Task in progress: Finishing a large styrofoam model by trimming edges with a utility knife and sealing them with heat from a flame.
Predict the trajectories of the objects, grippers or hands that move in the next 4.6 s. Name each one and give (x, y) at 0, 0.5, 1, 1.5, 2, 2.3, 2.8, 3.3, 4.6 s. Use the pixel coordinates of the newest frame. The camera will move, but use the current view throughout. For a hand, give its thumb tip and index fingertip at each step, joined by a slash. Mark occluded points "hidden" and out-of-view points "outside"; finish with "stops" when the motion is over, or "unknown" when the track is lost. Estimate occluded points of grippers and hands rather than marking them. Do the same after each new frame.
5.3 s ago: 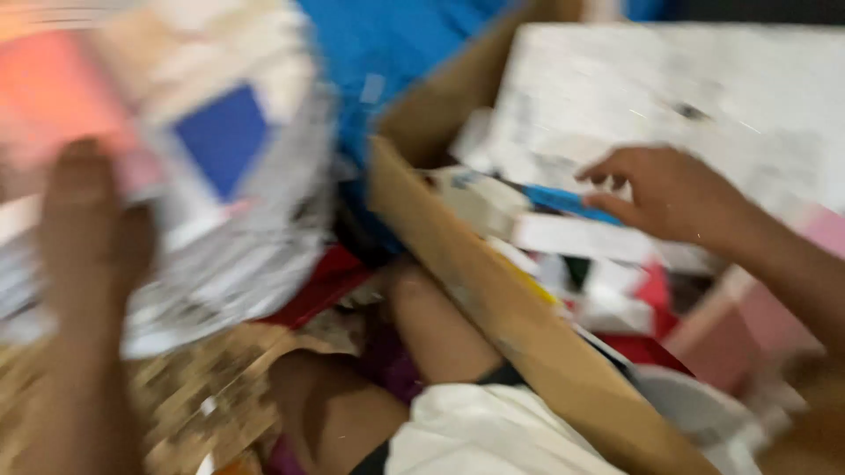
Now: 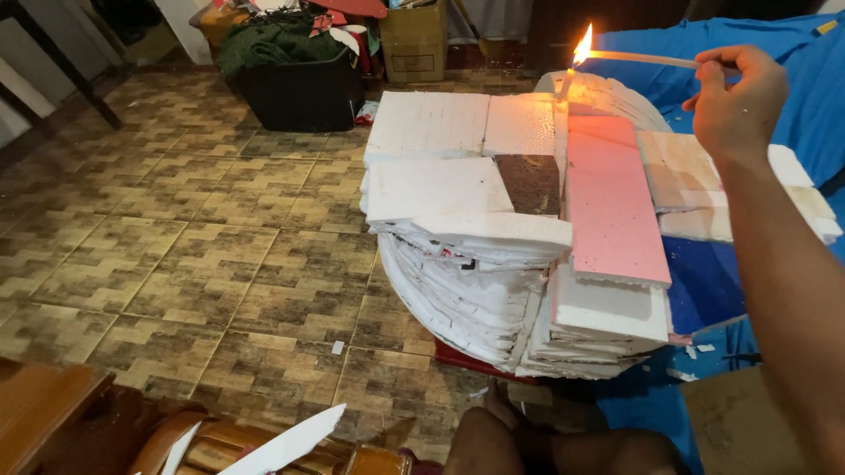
translucent hot glue stick: (647, 59) (638, 66) (684, 71) (795, 227) (808, 286) (841, 319) outside (771, 290) (734, 281)
right hand: (707, 61)/(702, 62) (698, 72)/(693, 70) (754, 97)/(735, 99) outside/(840, 321) outside/(844, 358) (791, 435)/outside outside/(836, 290) (758, 279)/(769, 278) (726, 273)/(713, 271)

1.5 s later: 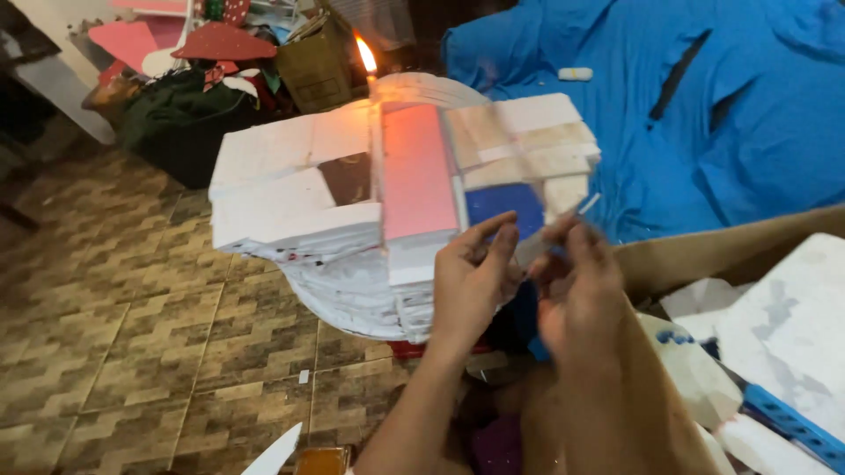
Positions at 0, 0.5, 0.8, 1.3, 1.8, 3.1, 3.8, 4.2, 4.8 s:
translucent hot glue stick: (526, 165) (548, 207) (570, 226) (572, 226) (541, 217) (516, 218) stops
left hand: (511, 229)/(514, 222) (573, 240)/(574, 240) (578, 249)/(582, 256) (554, 268)/(551, 263) (442, 261)/(418, 179) (408, 223)/(440, 178) stops
right hand: (581, 228)/(573, 227) (606, 265)/(596, 253) (560, 325)/(615, 217) (633, 251)/(567, 205) (531, 211)/(537, 208) (503, 214)/(501, 214) (503, 211)/(498, 207) (497, 211)/(494, 207) (506, 211)/(501, 204)

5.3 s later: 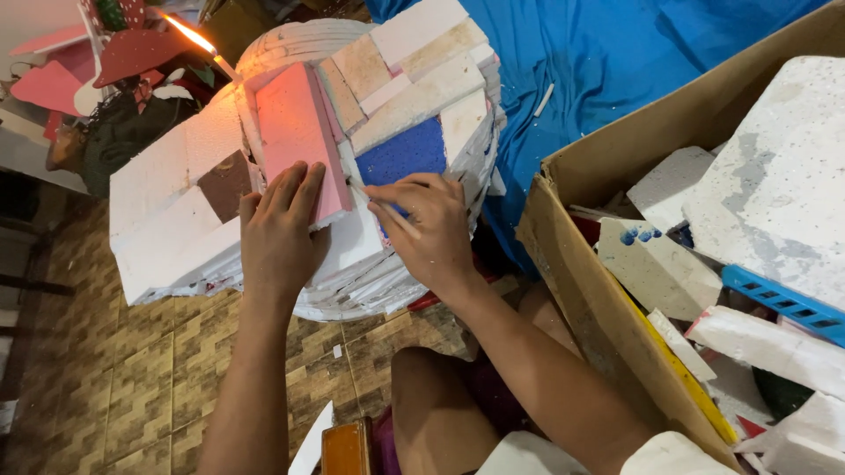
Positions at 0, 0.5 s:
translucent hot glue stick: (385, 207) (407, 201)
right hand: (368, 199)/(362, 193) (389, 201)/(384, 191)

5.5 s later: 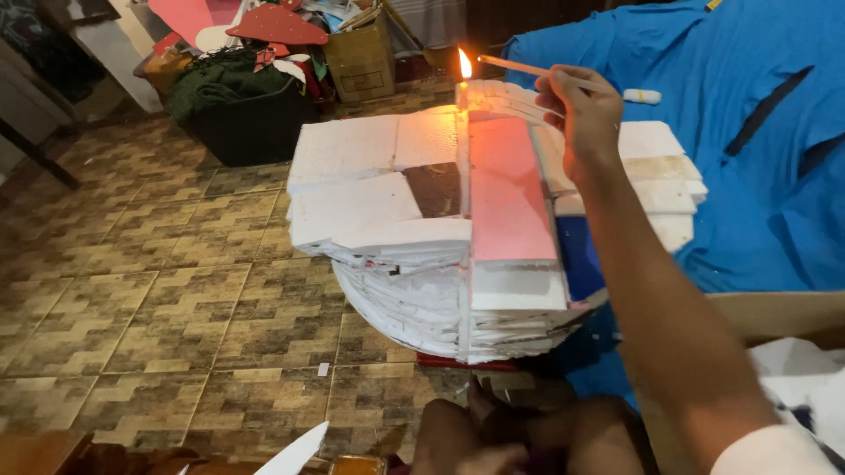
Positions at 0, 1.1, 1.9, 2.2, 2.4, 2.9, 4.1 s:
translucent hot glue stick: (531, 70) (633, 200) (601, 240) (598, 242) (597, 245) (590, 259) (709, 313)
left hand: (518, 467)/(520, 456) (494, 254)/(491, 203) (498, 241)/(494, 201) (500, 245)/(494, 202) (498, 245)/(495, 202) (491, 248)/(512, 206) (495, 267)/(505, 205)
right hand: (557, 73)/(553, 72) (651, 209)/(641, 200) (602, 237)/(586, 233) (600, 237)/(584, 233) (598, 242)/(584, 237) (589, 260)/(577, 248) (718, 330)/(703, 299)

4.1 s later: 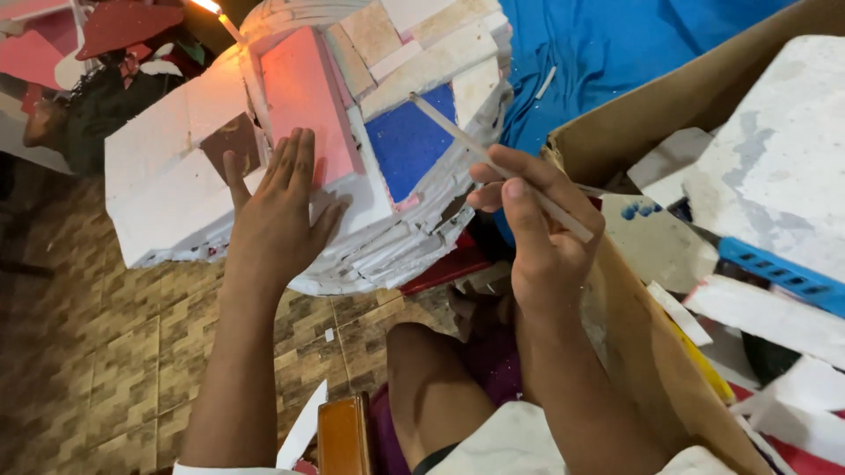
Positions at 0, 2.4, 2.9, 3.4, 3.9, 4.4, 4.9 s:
translucent hot glue stick: (502, 168) hidden hidden hidden hidden outside outside
right hand: (511, 185)/(496, 154) (435, 24)/(428, 37) outside unknown

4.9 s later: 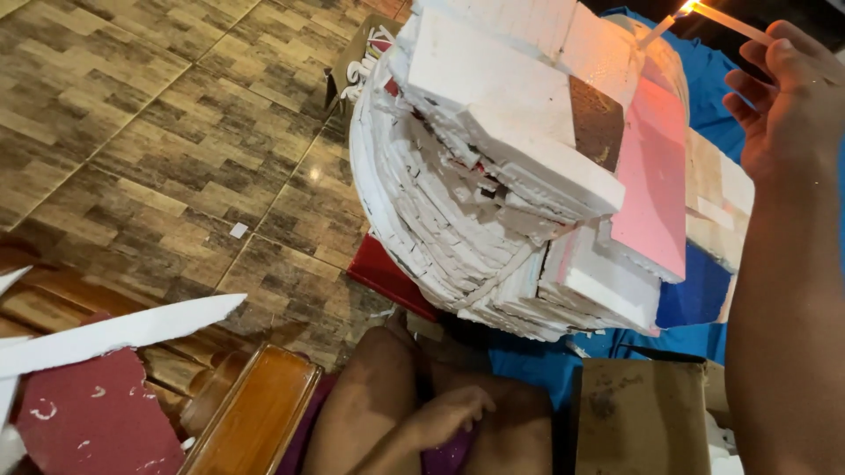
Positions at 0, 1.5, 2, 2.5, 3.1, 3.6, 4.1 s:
translucent hot glue stick: (742, 28) (780, 297) (718, 331) (710, 352) (704, 339) (712, 337) (708, 331)
left hand: (480, 393)/(494, 413) (639, 280)/(703, 189) (630, 235)/(675, 187) (640, 237)/(692, 201) (649, 233)/(696, 197) (652, 237)/(698, 202) (645, 239)/(698, 208)
right hand: (787, 49)/(785, 25) (812, 348)/(796, 310) (708, 349)/(720, 326) (706, 351)/(727, 329) (700, 344)/(722, 319) (707, 343)/(728, 318) (707, 335)/(724, 310)

